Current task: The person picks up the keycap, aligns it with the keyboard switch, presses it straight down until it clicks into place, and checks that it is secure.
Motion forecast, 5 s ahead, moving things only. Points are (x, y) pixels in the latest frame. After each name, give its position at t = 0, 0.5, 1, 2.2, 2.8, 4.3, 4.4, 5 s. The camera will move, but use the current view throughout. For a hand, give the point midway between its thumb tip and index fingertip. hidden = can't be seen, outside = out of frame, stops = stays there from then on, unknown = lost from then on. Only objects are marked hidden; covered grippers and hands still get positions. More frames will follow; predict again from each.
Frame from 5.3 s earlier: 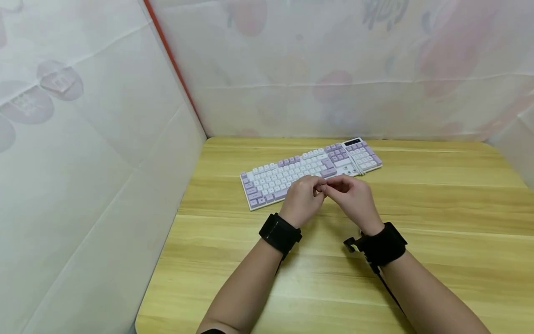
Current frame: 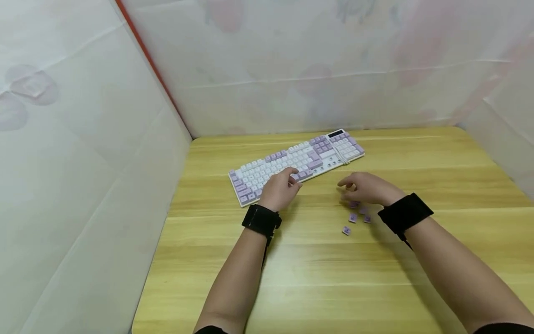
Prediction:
purple keycap: hidden hidden hidden (334, 187) (330, 189) (340, 159) (339, 159) (329, 157)
purple keycap: (354, 204) (348, 205) (329, 210) stops
left hand: (305, 178) (306, 180) (309, 184) (333, 185) (335, 184) (328, 186) stops
right hand: (345, 193) (349, 206) (331, 212) (335, 184) (331, 187) (343, 162) (343, 158) (336, 157)

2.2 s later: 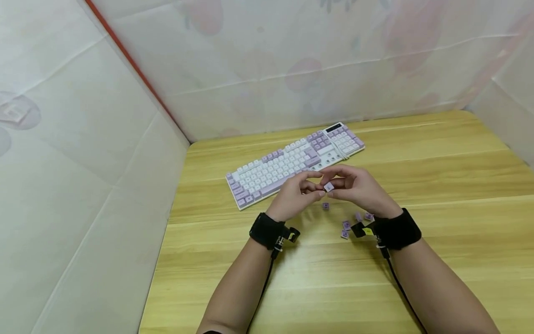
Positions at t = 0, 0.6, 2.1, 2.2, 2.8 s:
purple keycap: (329, 186) (325, 189) (337, 156) (337, 155) (327, 153)
right hand: (330, 183) (325, 187) (341, 158) (341, 154) (334, 153)

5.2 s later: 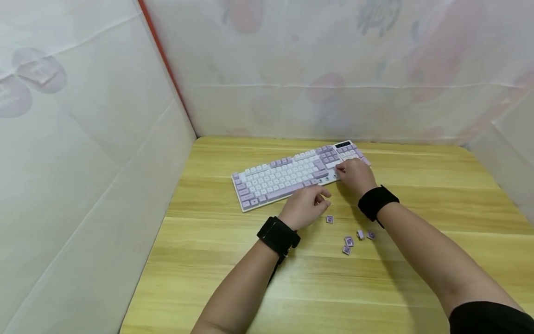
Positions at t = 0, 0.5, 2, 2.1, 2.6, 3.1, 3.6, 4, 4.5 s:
purple keycap: (360, 235) (360, 235) (354, 224) (354, 218) (349, 208) (348, 210) (342, 210) hidden hidden
left hand: (336, 201) (334, 203) (337, 205) (338, 206) (351, 213) (350, 215) (348, 213) (346, 208) (339, 207)
right hand: (343, 169) (344, 173) (355, 230) (353, 222) (347, 212) (346, 215) (341, 215) (341, 212) (336, 210)

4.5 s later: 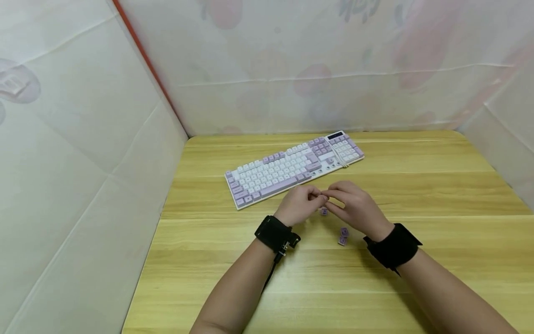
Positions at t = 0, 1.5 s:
left hand: (332, 200) (310, 191)
right hand: (328, 202) (318, 173)

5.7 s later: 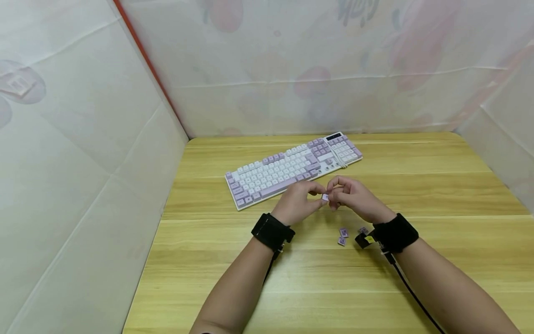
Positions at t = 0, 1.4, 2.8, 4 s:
purple keycap: (325, 198) (324, 199) (321, 193) (334, 165)
left hand: (332, 199) (334, 203) (324, 195) (313, 187)
right hand: (334, 195) (333, 196) (326, 188) (340, 164)

